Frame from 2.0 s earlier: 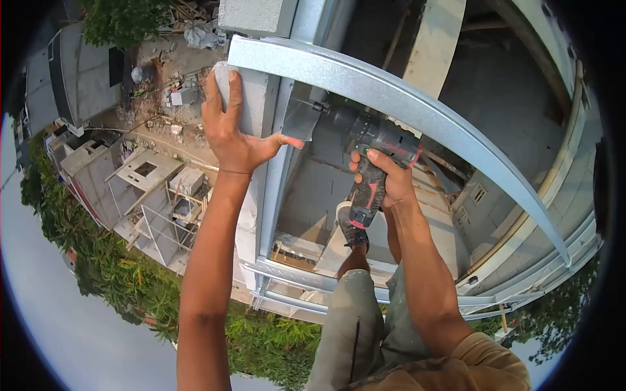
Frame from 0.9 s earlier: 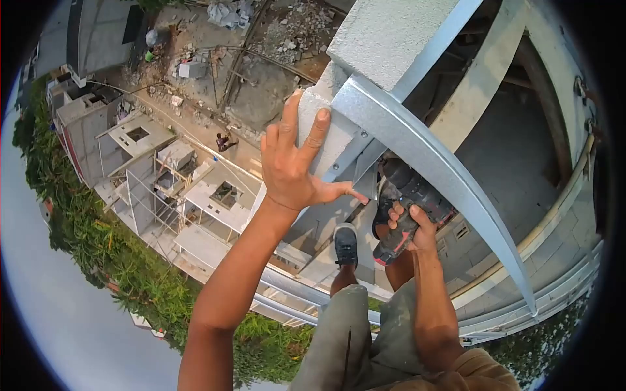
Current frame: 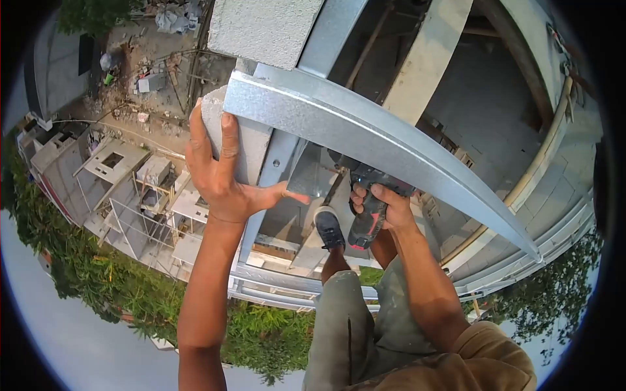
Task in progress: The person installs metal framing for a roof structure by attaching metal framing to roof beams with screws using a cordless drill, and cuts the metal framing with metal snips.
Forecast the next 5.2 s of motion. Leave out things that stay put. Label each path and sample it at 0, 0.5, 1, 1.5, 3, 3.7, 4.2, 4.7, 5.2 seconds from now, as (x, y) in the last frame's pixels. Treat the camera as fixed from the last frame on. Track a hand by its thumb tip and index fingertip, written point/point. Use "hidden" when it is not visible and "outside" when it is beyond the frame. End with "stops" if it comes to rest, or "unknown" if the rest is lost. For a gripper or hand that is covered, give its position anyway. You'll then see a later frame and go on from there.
black and red cordless drill: (376, 186) (376, 186) (377, 187) (373, 186) (364, 180) (399, 257) (303, 379) outside hidden
right hand: (376, 187)/(363, 176) (375, 188)/(364, 178) (376, 189)/(363, 173) (375, 190)/(360, 173) (374, 170)/(359, 154) (402, 271)/(380, 261) (410, 376)/(409, 370) (407, 379)/(405, 375) (394, 388)/(397, 376)

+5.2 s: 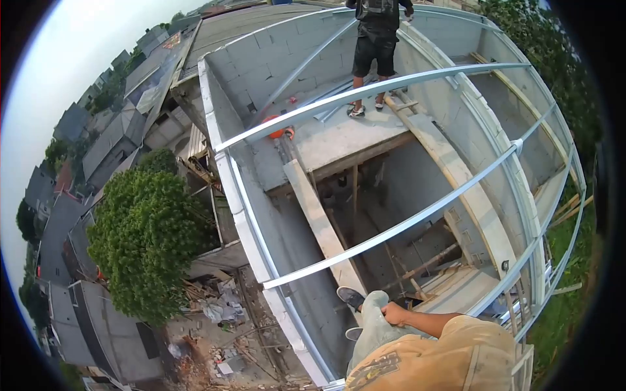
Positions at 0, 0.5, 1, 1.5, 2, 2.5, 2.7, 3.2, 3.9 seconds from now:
black and red cordless drill: hidden hidden hidden hidden hidden (331, 390) outside (322, 376) (301, 381)
left hand: (312, 349)/(320, 354) (313, 337)/(320, 341) (317, 335)/(323, 337) (331, 342)/(336, 343) (334, 364)/(339, 362) (331, 385)/(335, 382) (318, 388)/(323, 384) (298, 348)/(303, 340) (291, 357)/(294, 349)
right hand: (377, 325)/(374, 320) (364, 338)/(362, 335) (362, 334)/(361, 331) (377, 319)/(377, 317) (385, 312)/(385, 309) (404, 311)/(400, 309) (404, 317)/(396, 314) (343, 364)/(337, 361) outside/(302, 377)

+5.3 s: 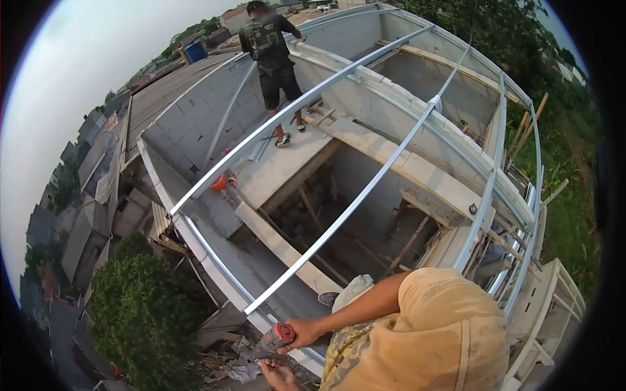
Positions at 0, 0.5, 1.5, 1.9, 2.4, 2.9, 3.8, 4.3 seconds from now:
black and red cordless drill: (275, 340) (278, 345) (278, 349) (278, 353) (274, 359) (247, 330) (229, 280) (231, 263)
small metal screw: hidden hidden hidden hidden (256, 384) (241, 361) (224, 304) (225, 284)
left hand: (263, 362)/(264, 355) (262, 361)/(263, 355) (257, 372)/(260, 367) (253, 377)/(257, 371) (252, 388)/(253, 382) (236, 366)/(238, 359) (220, 305)/(224, 301) (228, 305)/(232, 312)
right hand: (281, 354)/(276, 346) (289, 360)/(278, 352) (292, 363)/(280, 358) (293, 366)/(283, 363) (285, 369)/(274, 363) (256, 337)/(249, 335) (232, 284)/(227, 283) (231, 266)/(232, 266)

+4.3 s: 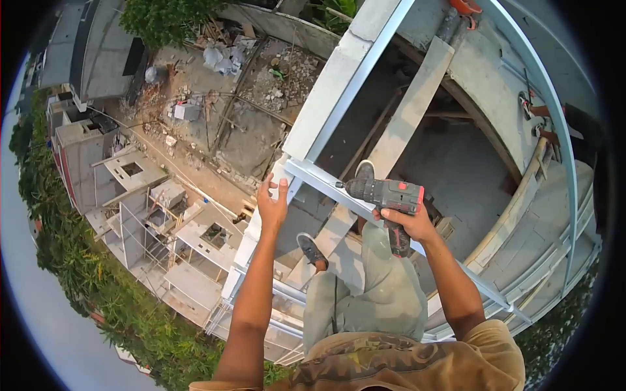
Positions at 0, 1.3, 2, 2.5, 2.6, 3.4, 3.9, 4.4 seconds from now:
black and red cordless drill: (390, 196) (340, 148) (341, 151) stops
small metal screw: (333, 184) (312, 162) (310, 168) stops
left hand: (284, 180)/(272, 175) (300, 158)/(283, 151) stops
right hand: (384, 213)/(382, 190) (343, 155)/(338, 148) (344, 157)/(338, 150) (345, 159)/(337, 150) (345, 158)/(338, 150) (342, 157)/(337, 150) (345, 159)/(337, 149) (346, 161)/(338, 149)

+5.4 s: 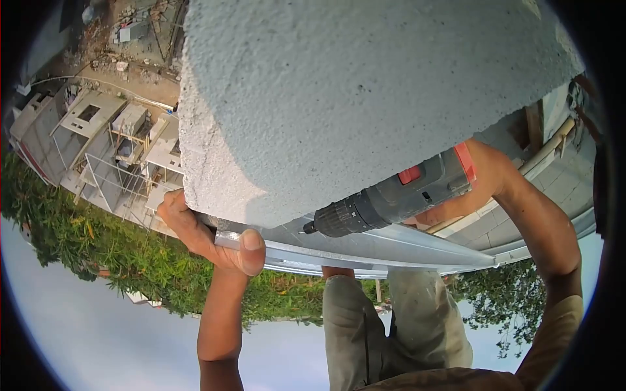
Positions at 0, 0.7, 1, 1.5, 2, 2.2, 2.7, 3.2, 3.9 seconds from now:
black and red cordless drill: (401, 195) (399, 198) (398, 199) (395, 202) (384, 199) (386, 190) (447, 284) (332, 336) (376, 317)
small metal screw: hidden hidden hidden hidden hidden hidden hidden (235, 306) (275, 321)
left hand: (254, 233)/(191, 187) (252, 232)/(191, 184) (253, 233)/(195, 185) (252, 233)/(191, 182) (253, 234)/(191, 182) (245, 255)/(193, 193) (170, 233)/(153, 218) (221, 309)/(214, 278) (265, 324)/(263, 290)
right hand: (415, 224)/(391, 174) (417, 222)/(391, 162) (425, 232)/(397, 159) (408, 217)/(387, 148) (402, 232)/(388, 171) (412, 223)/(375, 162) (457, 321)/(421, 258) (330, 359)/(327, 301) (369, 335)/(372, 287)

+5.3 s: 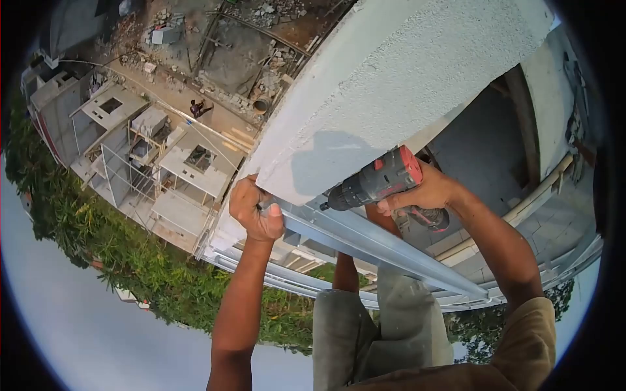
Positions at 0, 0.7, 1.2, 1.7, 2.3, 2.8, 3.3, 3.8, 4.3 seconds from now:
black and red cordless drill: (379, 182) (379, 191) (376, 192) (379, 192) (381, 193) (380, 193) (384, 197) (384, 197) (374, 198)
left hand: (279, 202)/(267, 197) (274, 204)/(269, 189) (274, 202)/(268, 190) (274, 203)/(270, 182) (274, 201)/(268, 186) stops

